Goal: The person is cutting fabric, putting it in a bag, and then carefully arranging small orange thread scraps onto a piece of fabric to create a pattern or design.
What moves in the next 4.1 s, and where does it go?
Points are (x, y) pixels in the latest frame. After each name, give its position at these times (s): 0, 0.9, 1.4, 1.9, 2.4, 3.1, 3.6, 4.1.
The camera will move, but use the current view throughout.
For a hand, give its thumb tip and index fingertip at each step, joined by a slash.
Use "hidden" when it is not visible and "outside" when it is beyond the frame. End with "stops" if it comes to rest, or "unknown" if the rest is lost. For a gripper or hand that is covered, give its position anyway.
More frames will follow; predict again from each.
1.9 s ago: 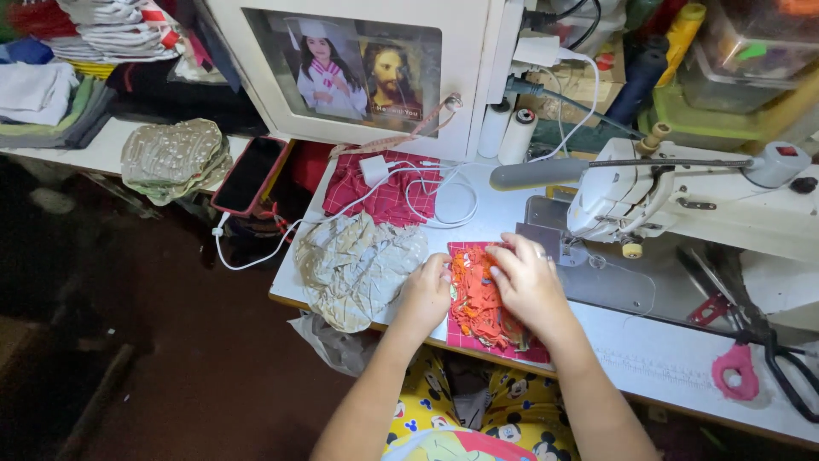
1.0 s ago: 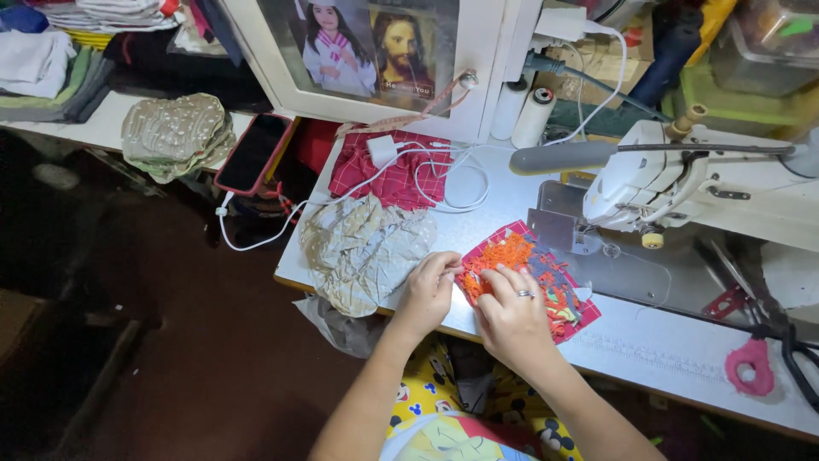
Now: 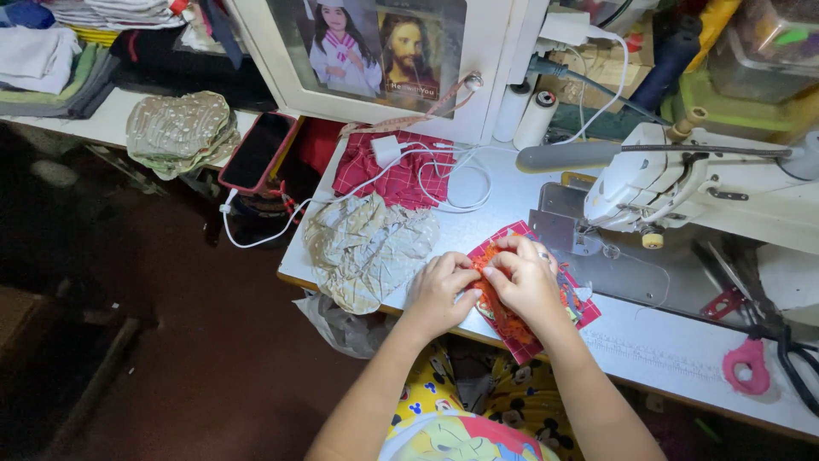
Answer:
pile of orange and grey fabric scraps: (514, 292) (521, 289) (533, 294) (546, 298) (537, 294) (537, 300) (526, 297) (524, 294)
left hand: (481, 292)/(478, 278) (482, 272)/(492, 260) (562, 320)/(564, 271) (525, 265)/(538, 239) (503, 268)/(511, 249) (543, 287)/(539, 256) (530, 240)/(530, 236) (529, 251)/(540, 251)
right hand: (487, 272)/(490, 272) (561, 280)/(549, 265) (593, 301)/(596, 287) (612, 289)/(617, 289) (591, 312)/(579, 305) (568, 296)/(569, 295) (565, 267)/(557, 257) (551, 265)/(550, 254)

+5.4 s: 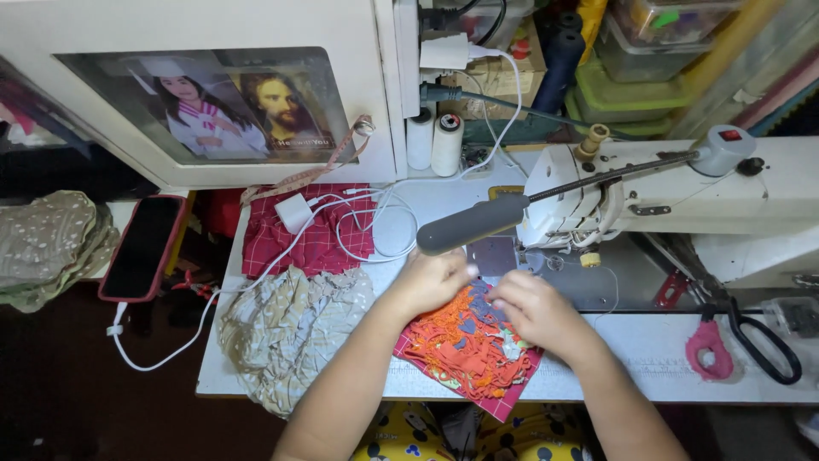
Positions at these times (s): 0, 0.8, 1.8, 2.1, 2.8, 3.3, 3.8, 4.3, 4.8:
red checked fabric square: (471, 346) (473, 334) (469, 327) (468, 325) (469, 332) (470, 337) (478, 323) stops
pile of orange and grey fabric scraps: (471, 341) (470, 329) (467, 323) (468, 321) (467, 329) (466, 337) (474, 321) (468, 321) (464, 317)
left hand: (470, 274)/(463, 280) (456, 255)/(459, 254) (456, 262)/(454, 243) (443, 258)/(452, 236) (458, 270)/(458, 249) (466, 281)/(473, 261) (459, 267)/(469, 262) (452, 266)/(457, 250) (457, 258)/(457, 248)
right hand: (498, 300)/(493, 302) (546, 291)/(548, 284) (522, 307)/(511, 308) (535, 311)/(523, 296) (479, 290)/(484, 288) (484, 307)/(476, 286) (500, 289)/(490, 275) (475, 301)/(480, 301) (460, 337)/(454, 303)

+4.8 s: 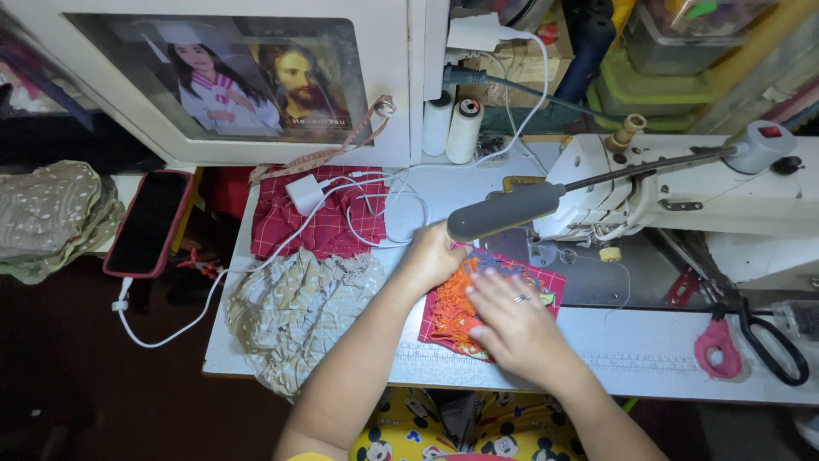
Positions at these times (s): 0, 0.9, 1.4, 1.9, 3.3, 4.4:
red checked fabric square: (490, 307) (490, 313) (487, 311) (490, 311) (491, 332) (489, 335)
pile of orange and grey fabric scraps: (476, 306) (478, 313) (481, 314) (474, 309) (475, 334) (502, 348)
left hand: (469, 247)/(470, 236) (456, 241)/(467, 221) (471, 260)/(472, 232) (458, 242)/(463, 234) (445, 309)/(445, 301) (496, 314)/(495, 281)
right hand: (470, 326)/(465, 292) (469, 299)/(461, 276) (491, 271)/(488, 263) (457, 322)/(463, 276) (472, 319)/(475, 310) (531, 326)/(521, 316)

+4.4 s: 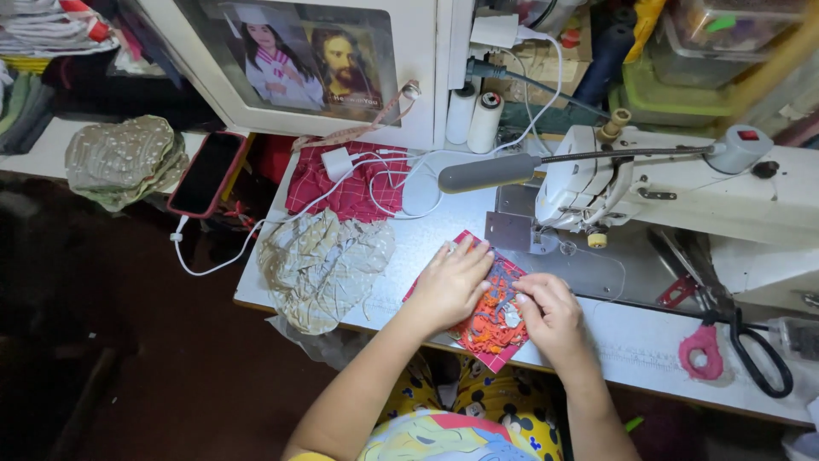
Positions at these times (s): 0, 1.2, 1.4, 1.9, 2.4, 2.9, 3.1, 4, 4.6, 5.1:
pile of orange and grey fabric scraps: (490, 311) (485, 304) (493, 312) (475, 300) (468, 304) (464, 303) (464, 303) (472, 305) (477, 302) (480, 305)
left hand: (491, 283)/(494, 255) (479, 277)/(485, 251) (499, 298)/(491, 261) (430, 249)/(446, 229) (454, 236)/(457, 217) (447, 249)/(449, 248) (445, 247)/(444, 245) (467, 258)/(467, 248) (446, 239)/(453, 240) (469, 262)/(473, 246)
right hand: (520, 296)/(512, 286) (496, 333)/(489, 327) (518, 280)/(512, 268) (489, 259)/(480, 247) (458, 280)/(461, 266) (468, 279)/(464, 268) (468, 277)/(464, 266) (487, 294)/(479, 280) (506, 273)/(504, 255) (502, 269)/(494, 259)

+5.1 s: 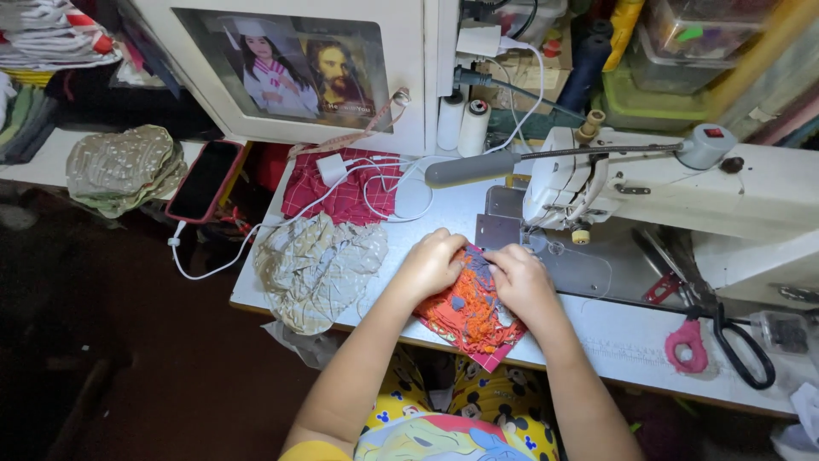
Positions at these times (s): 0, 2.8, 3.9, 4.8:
red checked fabric square: (476, 305) (470, 286) (466, 285) (464, 281)
pile of orange and grey fabric scraps: (472, 303) (466, 285) (455, 274) (463, 278)
left hand: (461, 262)/(465, 247) (400, 279)/(407, 258) (422, 300)/(413, 276) (446, 281)/(444, 271)
right hand: (493, 269)/(485, 260) (542, 362)/(536, 338) (447, 302)/(450, 292) (620, 292)/(620, 280)

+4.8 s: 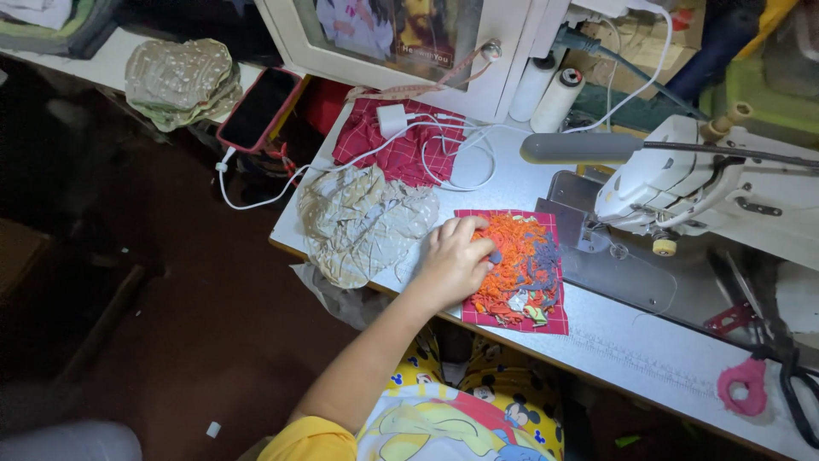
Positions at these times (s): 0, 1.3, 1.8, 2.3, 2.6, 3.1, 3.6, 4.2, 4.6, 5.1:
left hand: (489, 267)/(490, 256) (494, 260)/(491, 261) (461, 225)/(468, 219) (478, 214)/(481, 186) (489, 236)/(491, 222) (501, 316)/(487, 290) (497, 307)/(481, 294) (515, 325)/(499, 300) (529, 308)/(517, 302) (516, 297)/(512, 293)

